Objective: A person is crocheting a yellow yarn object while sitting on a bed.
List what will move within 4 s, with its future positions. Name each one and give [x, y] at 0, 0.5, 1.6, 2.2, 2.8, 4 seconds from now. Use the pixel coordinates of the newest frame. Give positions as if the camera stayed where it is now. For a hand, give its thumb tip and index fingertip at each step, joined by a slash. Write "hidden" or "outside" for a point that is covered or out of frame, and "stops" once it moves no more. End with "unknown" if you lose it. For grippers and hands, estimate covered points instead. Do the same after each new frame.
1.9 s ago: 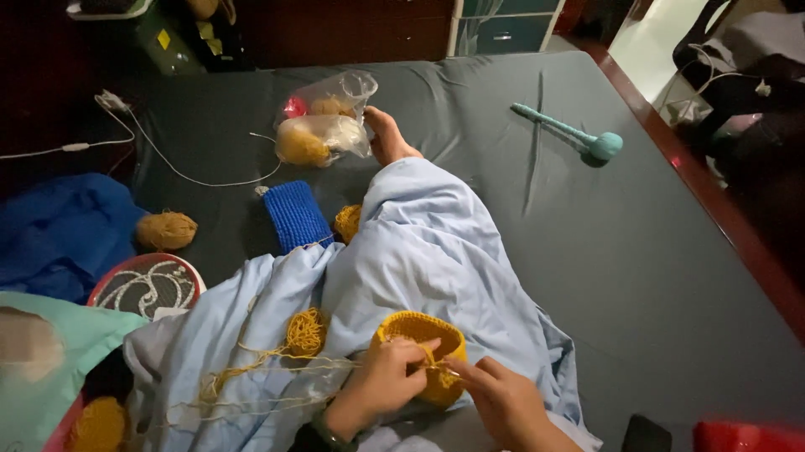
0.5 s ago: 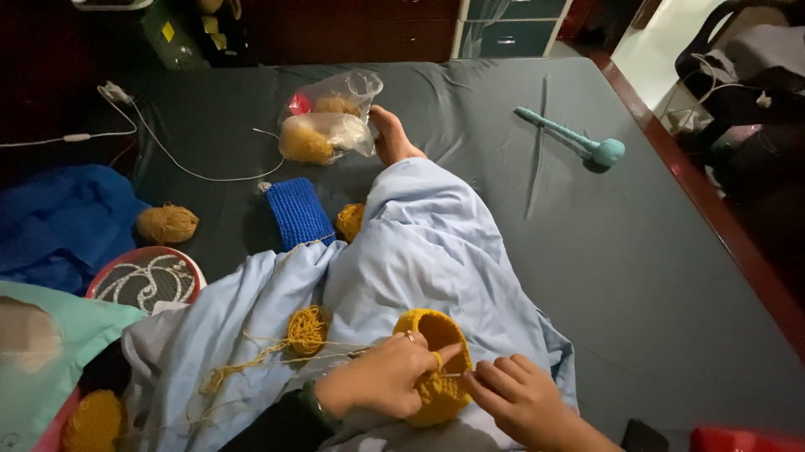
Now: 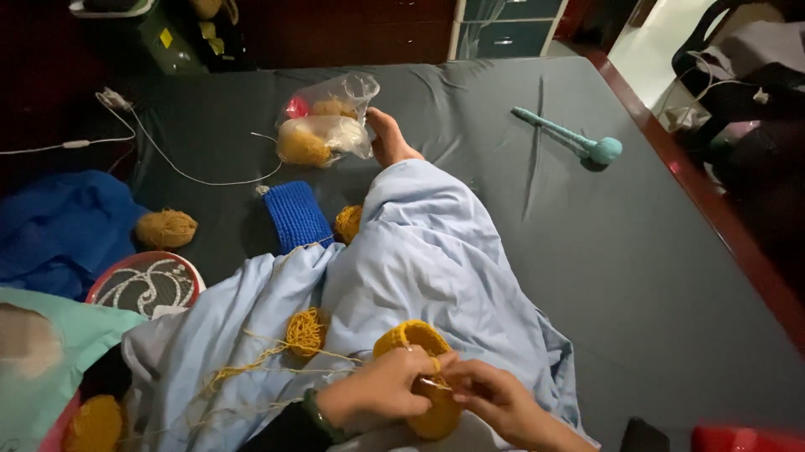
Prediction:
yellow crocheted pouch: [421, 374] [421, 370] [422, 353] [422, 354] [424, 365] [418, 376]
metal crochet hook: [436, 384] [431, 372] [442, 364] [439, 364] [445, 363] [419, 374]
left hand: [423, 403]/[428, 390] [412, 380]/[415, 373] [413, 372]/[418, 361] [434, 380]/[424, 336] [419, 387]/[437, 322] [404, 383]/[416, 371]
right hand: [457, 392]/[448, 383] [467, 377]/[437, 372] [463, 372]/[453, 369] [452, 378]/[448, 372] [469, 368]/[459, 363] [456, 375]/[429, 372]

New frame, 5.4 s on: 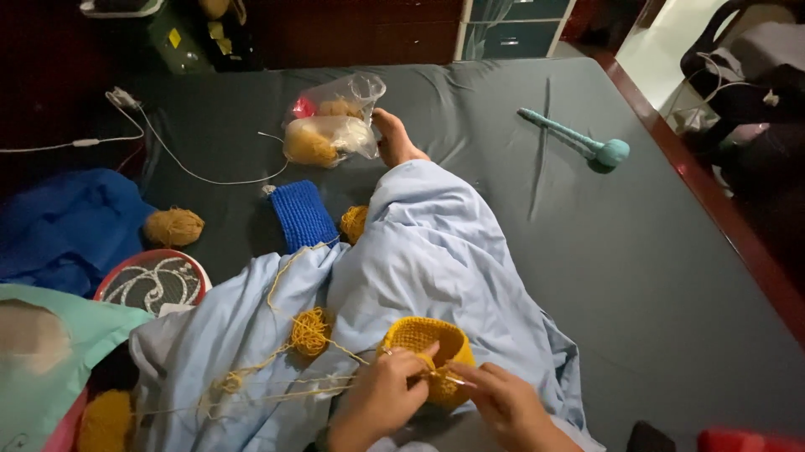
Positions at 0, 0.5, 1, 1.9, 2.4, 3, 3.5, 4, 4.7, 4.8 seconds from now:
yellow crocheted pouch: [431, 355] [423, 346] [427, 369] [430, 382] [422, 357] [418, 338] [436, 355] [429, 349] [432, 375] [435, 376]
metal crochet hook: [458, 380] [444, 370] [448, 367] [430, 367] [433, 363] [425, 351] [453, 375] [444, 368] [452, 370] [458, 375]
left hand: [424, 381]/[440, 354] [433, 379]/[424, 323] [418, 384]/[447, 327] [415, 378]/[417, 376] [419, 372]/[413, 369] [431, 360]/[416, 320] [428, 377]/[440, 355] [435, 375]/[431, 317] [410, 384]/[456, 339] [412, 389]/[459, 349]
right hand: [470, 388]/[453, 370] [454, 380]/[453, 372] [472, 371]/[463, 366] [458, 376]/[441, 370] [483, 375]/[442, 365] [442, 365]/[445, 363] [475, 387]/[454, 367] [460, 377]/[457, 372] [486, 373]/[471, 372] [487, 376]/[479, 377]

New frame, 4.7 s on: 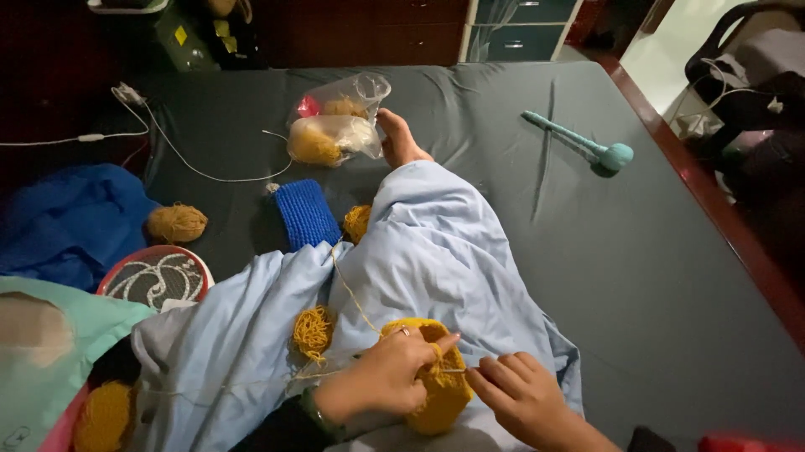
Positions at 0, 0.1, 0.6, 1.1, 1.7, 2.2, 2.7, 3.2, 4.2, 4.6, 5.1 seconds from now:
yellow crocheted pouch: [434, 375] [437, 377] [437, 390] [426, 373] [419, 344] [431, 360] [423, 354] [429, 378] [428, 389] [429, 390] [432, 394]
metal crochet hook: [454, 370] [460, 375] [434, 375] [430, 369] [427, 344] [451, 377] [439, 367] [448, 367] [448, 380] [460, 376] [466, 384]
left hand: [411, 384]/[458, 339] [414, 390]/[461, 350] [419, 393]/[444, 373] [410, 376]/[409, 373] [431, 374]/[417, 330] [408, 376]/[400, 378] [435, 386]/[426, 330] [415, 387]/[422, 372] [409, 392]/[402, 372] [415, 397]/[411, 371] [422, 398]/[416, 384]
right hand: [488, 374]/[473, 373] [489, 377]/[481, 378] [459, 383]/[442, 372] [479, 373]/[445, 368] [441, 363]/[449, 365] [472, 388]/[469, 385] [454, 382]/[451, 374] [471, 370]/[465, 370] [463, 381]/[468, 382] [489, 369]/[477, 375] [482, 386]/[480, 379]

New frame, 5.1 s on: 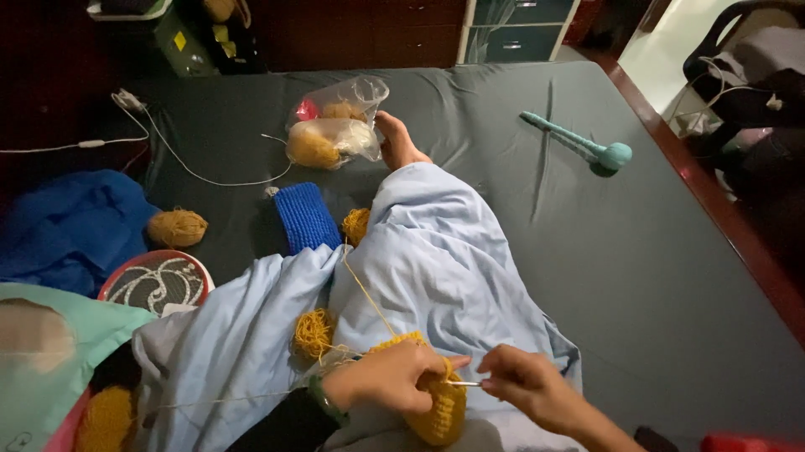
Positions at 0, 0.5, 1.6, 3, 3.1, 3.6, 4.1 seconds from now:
yellow crocheted pouch: [431, 394] [423, 395] [417, 342] [429, 366] [426, 371] [410, 367] [409, 373]
metal crochet hook: [465, 384] [424, 371] [421, 351] [444, 363] [443, 361] [454, 378] [447, 374]
left hand: [421, 398]/[416, 384] [409, 380]/[400, 381] [426, 374]/[420, 369] [411, 382]/[437, 323] [407, 379]/[441, 325] [404, 387]/[456, 353] [402, 388]/[401, 379]
right hand: [482, 386]/[480, 379] [459, 375]/[432, 367] [437, 373]/[440, 371] [464, 369]/[459, 363] [466, 367]/[459, 363] [491, 375]/[471, 379] [467, 374]/[464, 375]

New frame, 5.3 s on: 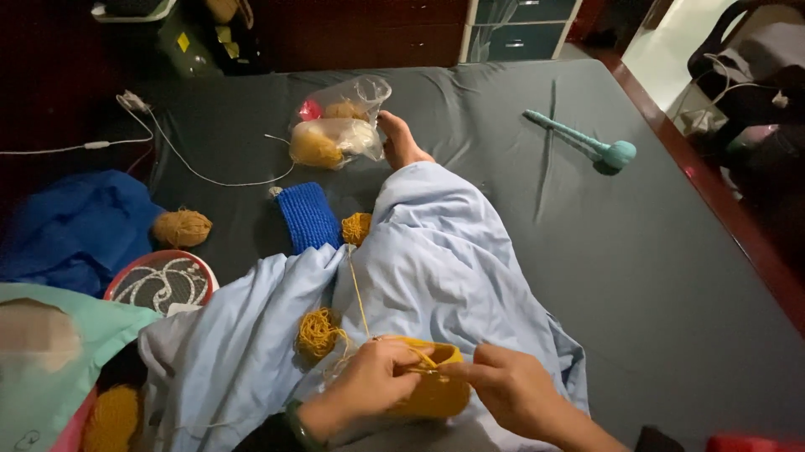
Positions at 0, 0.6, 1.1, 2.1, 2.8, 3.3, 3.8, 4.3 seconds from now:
yellow crocheted pouch: [428, 380] [416, 341] [424, 361] [436, 368] [432, 383] [437, 395] [432, 385] [422, 345]
metal crochet hook: [429, 370] [432, 360] [429, 369] [441, 372] [459, 376] [432, 369] [442, 369] [432, 357]
left hand: [416, 374]/[421, 363] [428, 375]/[444, 343] [426, 379]/[430, 363] [425, 388]/[433, 344] [410, 388]/[410, 382] [426, 392]/[410, 375] [424, 377]/[419, 379] [435, 373]/[429, 327]
right hand: [478, 375]/[445, 371] [468, 382]/[443, 367] [454, 377]/[449, 374] [472, 381]/[460, 372] [489, 372]/[477, 375] [467, 380]/[439, 367] [490, 378]/[449, 373] [445, 368]/[447, 363]

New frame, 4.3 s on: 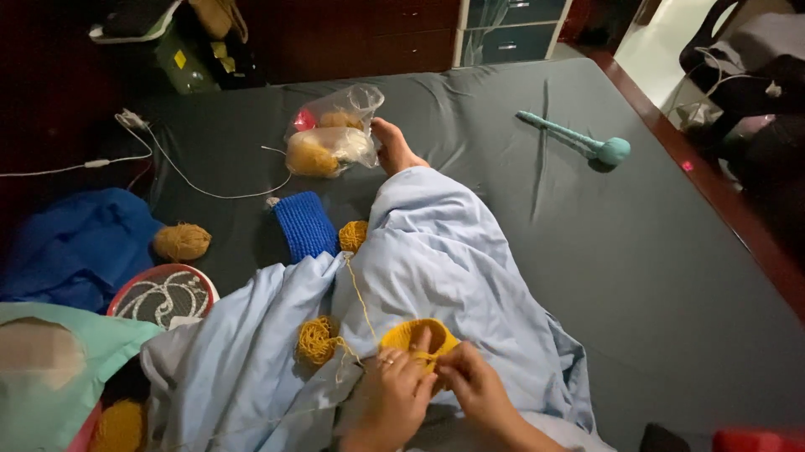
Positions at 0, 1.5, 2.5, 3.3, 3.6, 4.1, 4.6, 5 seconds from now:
yellow crocheted pouch: [420, 349] [427, 398] [421, 407] [418, 340] [436, 360] [435, 365] [436, 380] [414, 413]
metal crochet hook: [431, 360] [448, 372] [427, 379] [435, 355] [430, 348] [448, 383] [448, 374] [449, 382]
left hand: [433, 376]/[426, 331] [418, 397]/[404, 390] [418, 401]/[412, 387] [425, 369]/[442, 348] [437, 363]/[430, 360] [422, 385]/[450, 355] [435, 392]/[427, 376] [420, 407]/[408, 390]
right hand: [444, 371]/[446, 366] [474, 374]/[463, 374] [466, 384]/[437, 375] [464, 374]/[438, 359] [450, 365]/[452, 362] [466, 390]/[450, 371] [466, 383]/[460, 374] [472, 379]/[466, 379]

